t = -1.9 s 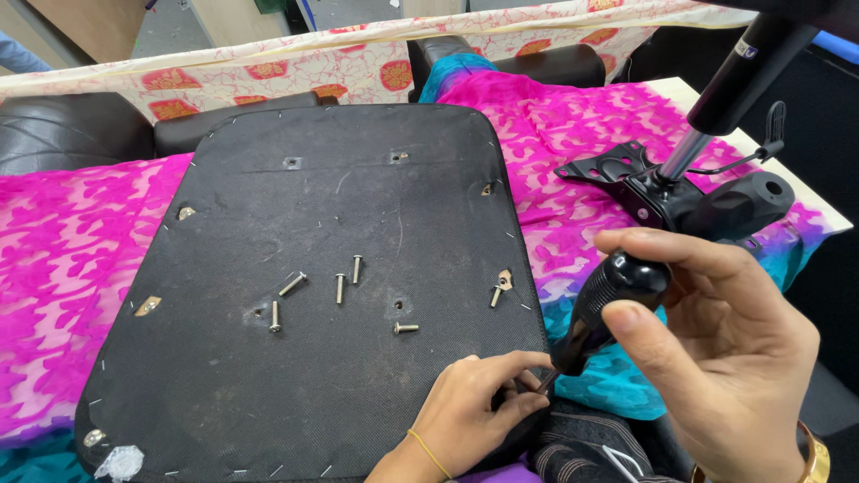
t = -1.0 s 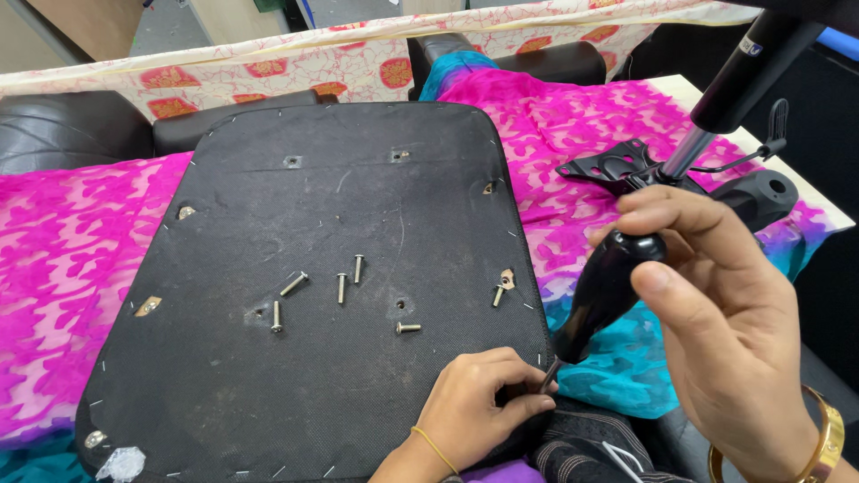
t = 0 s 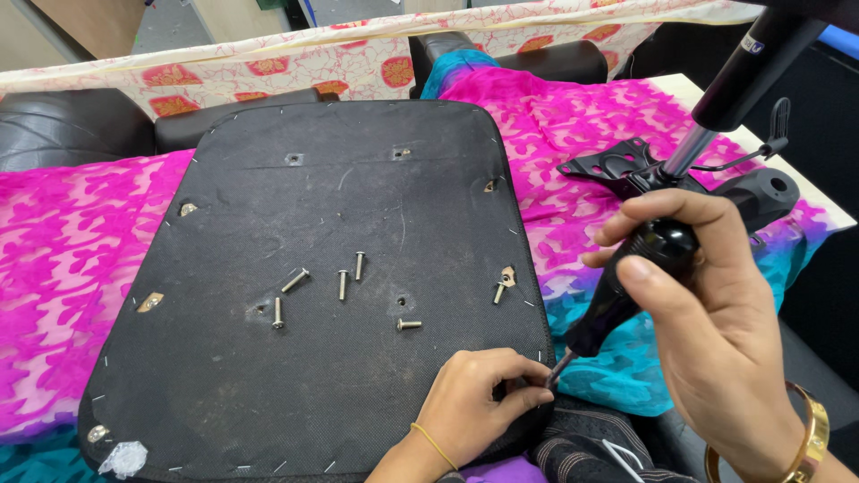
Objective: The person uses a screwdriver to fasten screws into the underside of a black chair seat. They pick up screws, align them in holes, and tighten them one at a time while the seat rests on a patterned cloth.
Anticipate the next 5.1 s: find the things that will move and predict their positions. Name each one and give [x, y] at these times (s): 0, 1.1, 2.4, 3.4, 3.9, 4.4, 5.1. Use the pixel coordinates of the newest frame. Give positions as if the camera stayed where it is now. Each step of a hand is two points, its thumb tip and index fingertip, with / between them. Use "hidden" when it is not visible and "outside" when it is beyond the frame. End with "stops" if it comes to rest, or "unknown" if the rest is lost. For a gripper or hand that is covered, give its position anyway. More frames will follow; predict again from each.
black-handled screwdriver: [620, 291] [588, 308] [584, 299] [586, 302] [576, 299] [563, 292] [577, 294]
right hand: [629, 263]/[628, 207] [646, 279]/[602, 236] [615, 284]/[594, 228] [632, 287]/[593, 235] [619, 275]/[574, 232] [597, 276]/[575, 222] [608, 284]/[590, 214]

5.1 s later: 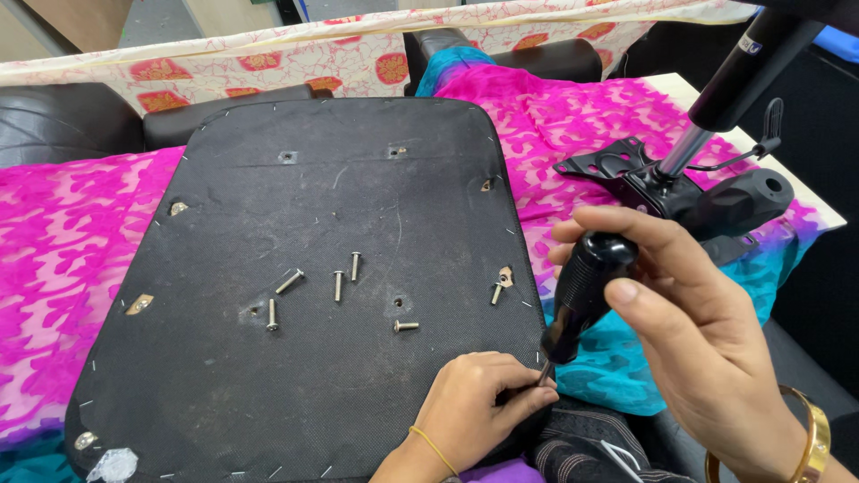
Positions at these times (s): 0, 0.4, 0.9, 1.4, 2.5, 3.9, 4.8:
black-handled screwdriver: [581, 298] [604, 295] [601, 301] [574, 300] [574, 307] [587, 311] [576, 292]
left hand: [555, 397]/[543, 385] [554, 396]/[544, 383] [556, 398]/[544, 387] [550, 397]/[543, 386] [544, 412]/[544, 392] stops
right hand: [614, 288]/[594, 217] [611, 277]/[605, 217] [581, 288]/[612, 220] [583, 289]/[601, 223] [597, 308]/[596, 234] [583, 299]/[596, 245] [573, 266]/[583, 210]

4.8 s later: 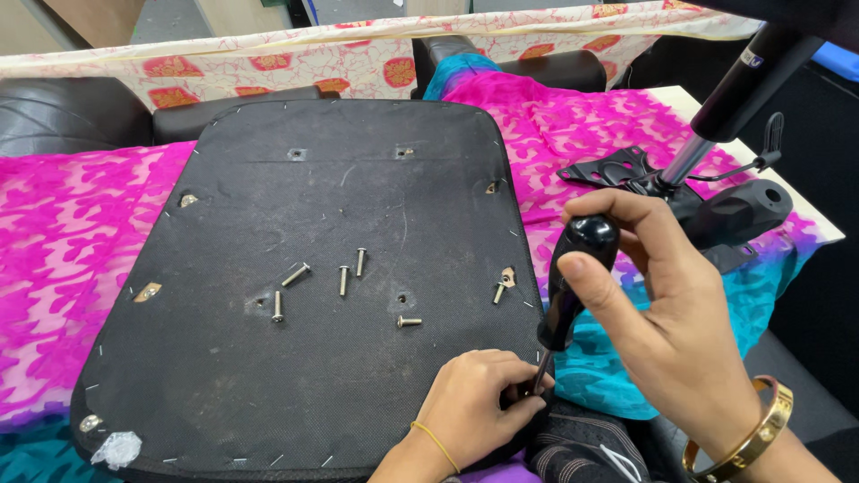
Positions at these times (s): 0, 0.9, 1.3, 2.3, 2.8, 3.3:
black-handled screwdriver: [570, 286] [561, 294] [570, 290] [557, 314] [595, 293] [601, 316]
right hand: [568, 261]/[579, 207] [546, 281]/[567, 222] [555, 263]/[584, 212] [561, 316]/[563, 253] [590, 271]/[633, 223] [641, 303]/[609, 230]

